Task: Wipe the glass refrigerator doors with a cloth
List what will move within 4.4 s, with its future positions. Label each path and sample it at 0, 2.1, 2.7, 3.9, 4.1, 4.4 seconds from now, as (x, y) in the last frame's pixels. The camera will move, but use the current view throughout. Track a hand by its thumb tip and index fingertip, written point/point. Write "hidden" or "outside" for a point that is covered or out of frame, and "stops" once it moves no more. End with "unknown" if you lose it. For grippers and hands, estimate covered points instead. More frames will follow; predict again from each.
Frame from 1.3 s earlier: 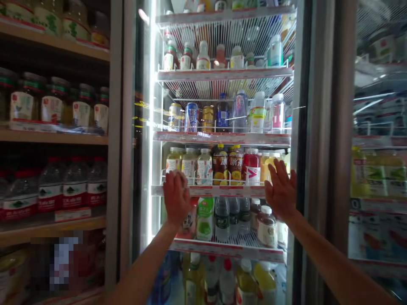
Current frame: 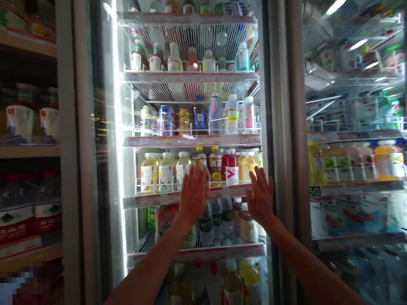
small pale wiping cloth: (200, 172) (168, 116) hidden (171, 169) (195, 187) (132, 191)
left hand: (205, 185)/(205, 169) (177, 129)/(175, 115) unknown
right hand: (249, 189)/(252, 172) (230, 138)/(233, 120) (224, 152)/(227, 135) (218, 168)/(219, 149) (220, 170)/(221, 152) (217, 192)/(216, 174)

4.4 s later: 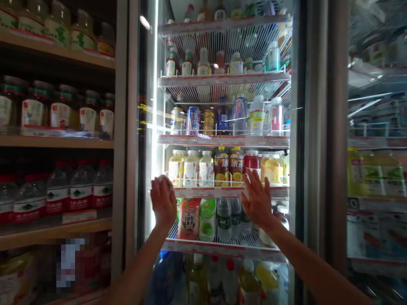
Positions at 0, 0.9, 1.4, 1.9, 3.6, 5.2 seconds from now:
small pale wiping cloth: (165, 183) (227, 218) (196, 180) (185, 170) (194, 126) (220, 111)
left hand: (174, 192)/(167, 179) (223, 227)/(231, 218) (203, 193)/(203, 180) (195, 179)/(189, 164) (202, 133)/(197, 117) (219, 120)/(222, 108)
right hand: (241, 192)/(243, 175) (238, 205)/(237, 189) (257, 200)/(259, 183) (248, 197)/(247, 179) (268, 170)/(272, 152) (236, 141)/(235, 124)

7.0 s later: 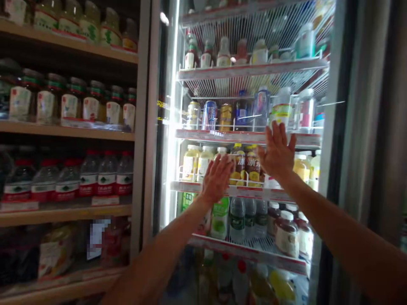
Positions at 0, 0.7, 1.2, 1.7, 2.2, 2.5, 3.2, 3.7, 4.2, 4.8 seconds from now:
small pale wiping cloth: (225, 163) (206, 181) (236, 211) (233, 221) (180, 200) (217, 207) (198, 175) (244, 176) (308, 171) (324, 164)
left hand: (224, 173)/(228, 161) (206, 190)/(208, 178) (230, 219)/(242, 213) (224, 230)/(235, 223) (189, 208)/(184, 196) (212, 215)/(222, 208) (202, 187)/(203, 175) (236, 193)/(230, 168) (213, 191)/(208, 173) (218, 170)/(214, 151)
right hand: (257, 146)/(265, 127) (252, 174)/(253, 156) (253, 187)/(257, 167) (253, 194)/(260, 175) (255, 200)/(258, 180) (256, 200)/(258, 181) (256, 201)/(260, 182) (239, 199)/(235, 179) (292, 184)/(287, 176) (299, 178)/(305, 160)

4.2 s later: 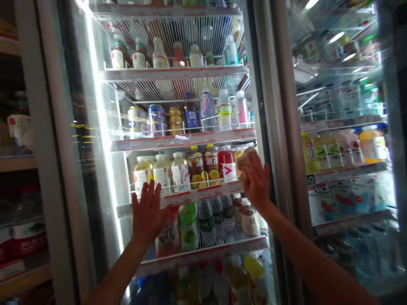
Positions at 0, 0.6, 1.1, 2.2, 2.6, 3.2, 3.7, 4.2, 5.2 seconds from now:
small pale wiping cloth: (247, 159) (256, 151) (258, 130) (261, 109) (229, 124) (235, 126) (240, 150) (245, 167) (242, 205)
left hand: (169, 203)/(158, 185) (170, 179)/(160, 160) unknown
right hand: (239, 173)/(234, 167) (243, 166)/(242, 151) (242, 145)/(242, 126) (248, 125)/(248, 108) (231, 143)/(222, 129) (228, 146)/(223, 131) (232, 168)/(228, 152) (235, 188)/(232, 171) (240, 225)/(234, 211)

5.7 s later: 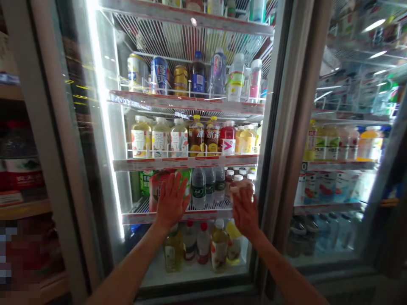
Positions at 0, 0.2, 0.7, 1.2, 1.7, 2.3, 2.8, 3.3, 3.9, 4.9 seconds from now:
small pale wiping cloth: (241, 189) (257, 190) (254, 194) (245, 168) (232, 152) (217, 176) (235, 168) (238, 151) (267, 120) (270, 92)
left hand: (188, 194)/(187, 178) (188, 196)/(186, 181) (188, 204)/(186, 190) (183, 209)/(186, 194) (183, 170)/(182, 153) unknown
right hand: (234, 207)/(232, 194) (241, 206)/(246, 193) (241, 213)/(242, 199) (233, 189)/(232, 175) (222, 178)/(218, 164) (223, 190)/(211, 181) (236, 180)/(228, 169) (239, 166)/(237, 151) (246, 139)/(251, 120) (245, 115)/(251, 90)

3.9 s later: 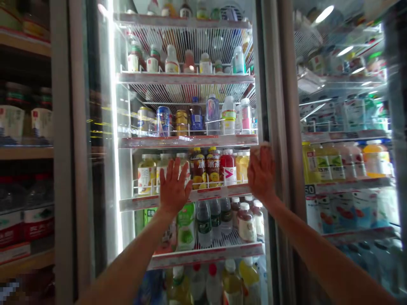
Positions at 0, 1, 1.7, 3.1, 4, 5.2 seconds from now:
small pale wiping cloth: (261, 153) (258, 130) (225, 117) (172, 126) (148, 116) (192, 123)
right hand: (245, 171)/(245, 155) (240, 149)/(242, 130) (220, 134)/(218, 118) (177, 143)/(167, 127) (146, 140)/(139, 124) (227, 137)/(233, 119)

